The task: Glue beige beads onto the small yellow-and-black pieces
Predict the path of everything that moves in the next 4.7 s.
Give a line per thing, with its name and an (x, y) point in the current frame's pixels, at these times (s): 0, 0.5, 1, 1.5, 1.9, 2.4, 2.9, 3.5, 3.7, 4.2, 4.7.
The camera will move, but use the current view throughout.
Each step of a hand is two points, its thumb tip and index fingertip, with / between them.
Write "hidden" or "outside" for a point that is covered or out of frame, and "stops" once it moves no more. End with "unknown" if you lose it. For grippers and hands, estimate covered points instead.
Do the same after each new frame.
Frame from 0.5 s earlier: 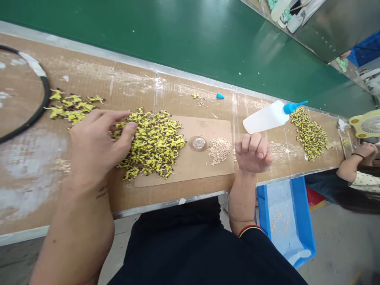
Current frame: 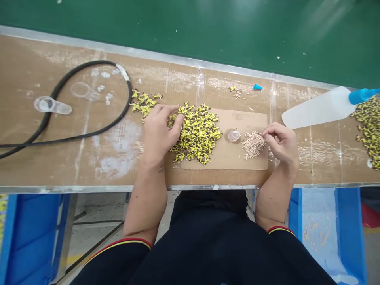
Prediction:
small cluster of yellow-and-black pieces: (145, 103) (145, 103) (145, 103) (145, 103) (145, 103) (145, 103) (145, 103) (145, 103) (145, 103) (152, 103) (159, 80)
left hand: (180, 116)/(181, 111) (178, 117)/(182, 112) (173, 121)/(179, 111) (146, 119)/(153, 111) (163, 125)/(169, 122) (169, 123)/(173, 125) (152, 118)/(157, 115) (140, 114)/(154, 114) (137, 121)/(141, 117) (163, 111)/(149, 85) (167, 88)/(159, 65)
right hand: (265, 136)/(263, 139) (259, 136)/(256, 136) (259, 135)/(257, 137) (259, 137)/(258, 135) (259, 134)/(258, 132) (261, 129)/(261, 129) (265, 127)/(262, 126) (265, 127)/(263, 127) (265, 128)/(263, 128) stops

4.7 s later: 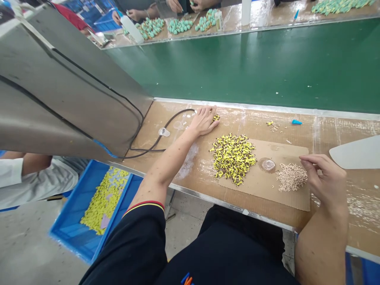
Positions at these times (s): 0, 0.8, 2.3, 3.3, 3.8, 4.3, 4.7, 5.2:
small yellow-and-black piece: hidden (262, 150) (258, 159) (245, 139) (245, 132) (249, 137) (250, 136) (267, 158)
tiny beige bead: hidden (286, 152) (271, 159) (272, 160) (271, 160) (270, 160) (272, 158) (275, 156)
left hand: (219, 122)/(216, 107) (260, 147)/(263, 149) (270, 161)/(268, 166) (242, 131)/(252, 130) (248, 132)/(249, 130) (254, 137)/(253, 133) (251, 136)/(254, 132) (271, 158)/(272, 153)
right hand: (302, 160)/(298, 161) (292, 158)/(295, 159) (271, 161)/(270, 159) (275, 161)/(271, 163) (275, 160)/(271, 163) (274, 161)/(271, 163) (275, 159)/(273, 162) (280, 157)/(279, 158)

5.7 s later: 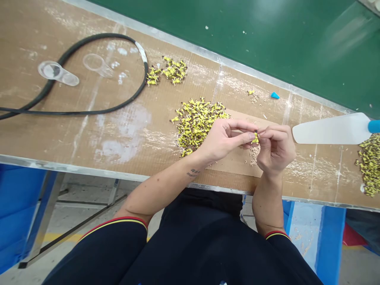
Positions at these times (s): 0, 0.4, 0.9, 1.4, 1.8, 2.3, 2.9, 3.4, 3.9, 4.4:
small yellow-and-black piece: (255, 139) (255, 139) (253, 142) (251, 144) (251, 144) (249, 145) (246, 145) (244, 148) (252, 145) (255, 146)
tiny beige bead: (258, 136) (257, 136) (256, 139) (254, 142) (254, 141) (252, 142) (247, 141) (246, 142) hidden hidden
left hand: (265, 137)/(260, 132) (265, 138)/(260, 133) (262, 142)/(257, 137) (255, 145)/(257, 141) (255, 144)/(257, 139) (252, 144)/(256, 141) (247, 144)/(252, 147) (247, 148)/(251, 147) (257, 148)/(259, 140) (256, 151)/(258, 149)
right hand: (261, 135)/(258, 138) (259, 135)/(256, 136) (257, 138)/(256, 140) (254, 144)/(254, 146) (255, 142)/(255, 145) (254, 143)/(252, 145) (250, 144)/(246, 146) (248, 145)/(246, 150) (263, 146)/(266, 144) (253, 149)/(254, 150)

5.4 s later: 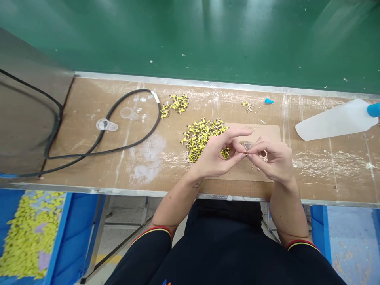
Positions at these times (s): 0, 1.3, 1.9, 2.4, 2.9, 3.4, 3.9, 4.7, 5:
small yellow-and-black piece: hidden hidden hidden (232, 114) (231, 134) hidden hidden (238, 147) (237, 144)
tiny beige bead: hidden hidden hidden hidden hidden (271, 153) (268, 143) (253, 150) (252, 146)
left hand: (248, 156)/(252, 134) (196, 146)/(199, 137) (200, 141)/(202, 141) (229, 122)/(232, 122) (230, 131)/(239, 135) (233, 136)/(239, 138) (237, 141)/(246, 149) (253, 152)/(252, 155) (252, 147)/(249, 152)
right hand: (247, 154)/(248, 158) (271, 155)/(265, 152) (266, 154)/(264, 155) (264, 154)/(263, 157) (262, 155)/(263, 159) (273, 154)/(272, 157) (269, 146)/(266, 147) (250, 152)/(254, 152) (252, 148)/(252, 149)

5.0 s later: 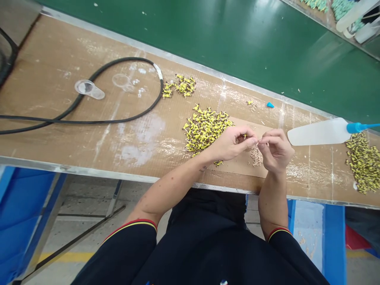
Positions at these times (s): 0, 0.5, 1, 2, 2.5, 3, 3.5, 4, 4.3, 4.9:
small yellow-and-black piece: (245, 138) (244, 136) (243, 136) (244, 137) (238, 127) (238, 121) (237, 115) (247, 125) (253, 131) (248, 129)
tiny beige bead: (258, 142) (259, 139) (258, 140) (259, 142) (260, 142) (251, 141) (252, 142) (270, 135) (262, 134) (264, 135)
left hand: (260, 142)/(255, 146) (259, 140)/(258, 143) (258, 139)/(256, 143) (260, 143)/(255, 146) (249, 130)/(251, 133) (238, 119)/(246, 121) (237, 120)/(245, 112) (248, 131)/(248, 123) (254, 137)/(252, 130) (249, 131)/(238, 129)
right hand: (258, 143)/(257, 144) (258, 140)/(259, 141) (257, 140)/(258, 141) (260, 142)/(260, 144) (260, 143)/(259, 145) (252, 143)/(252, 146) (252, 143)/(253, 145) (268, 135)/(269, 137) (261, 134)/(261, 136) (266, 136)/(264, 138)

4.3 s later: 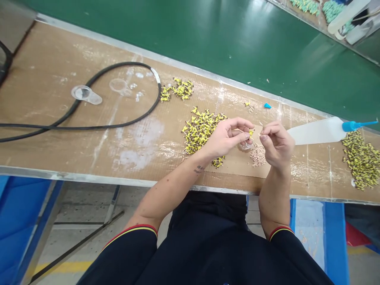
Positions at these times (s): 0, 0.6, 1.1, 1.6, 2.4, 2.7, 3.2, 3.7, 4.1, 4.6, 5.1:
small yellow-and-black piece: (251, 132) (247, 130) (250, 130) (253, 133) (253, 136) (253, 137) (254, 138) (254, 137) (255, 138) (252, 138) (231, 117)
left hand: (253, 138)/(251, 131) (248, 132)/(237, 131) (255, 135)/(243, 134) (259, 137)/(245, 138) (259, 141)/(255, 135) (259, 140)/(255, 138) (256, 140)/(255, 139) (255, 139)/(254, 139) (253, 141)/(255, 141) (254, 141)/(251, 140) (231, 119)/(223, 117)
right hand: (260, 135)/(260, 137) (264, 136)/(262, 138) (261, 138)/(260, 138) (256, 137)/(256, 139) (255, 137)/(255, 141) (254, 137)/(255, 141) (254, 138)/(255, 143) (256, 138)/(254, 142) (257, 139)/(255, 144) (253, 139)/(253, 144) (287, 132)/(278, 146)

